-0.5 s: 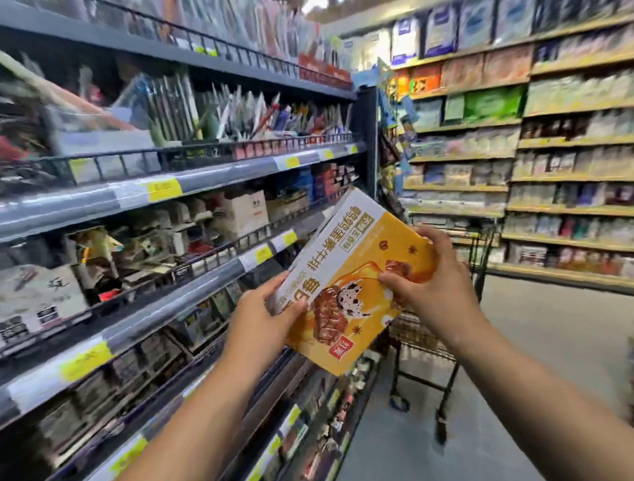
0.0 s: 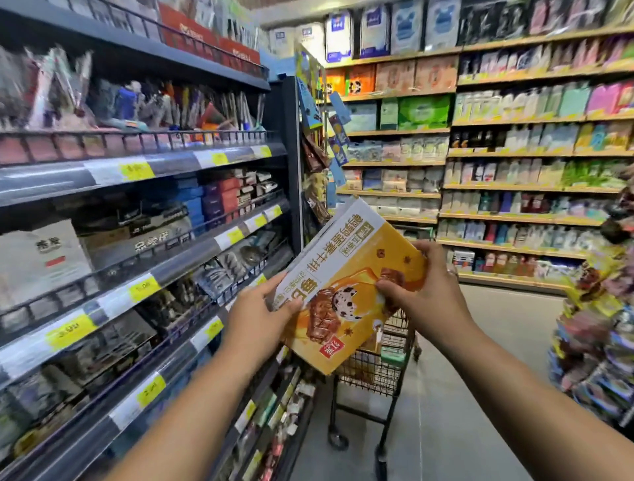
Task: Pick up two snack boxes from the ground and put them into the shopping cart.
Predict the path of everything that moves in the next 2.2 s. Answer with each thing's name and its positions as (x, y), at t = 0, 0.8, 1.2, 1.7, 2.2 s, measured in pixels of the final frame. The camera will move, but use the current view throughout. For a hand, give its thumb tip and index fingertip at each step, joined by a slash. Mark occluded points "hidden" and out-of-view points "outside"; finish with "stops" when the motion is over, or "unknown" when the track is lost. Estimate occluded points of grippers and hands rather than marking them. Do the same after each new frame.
yellow and white snack box: (347, 285) (358, 230) (365, 247) (359, 274) (355, 283)
left hand: (298, 299)/(289, 269) (337, 225)/(335, 213) (348, 242)/(347, 232) (343, 272)/(345, 265) (339, 282)/(342, 275)
right hand: (376, 283)/(408, 244) (374, 229)/(390, 216) (378, 252)/(390, 246) (370, 285)/(383, 282) (368, 296)/(378, 292)

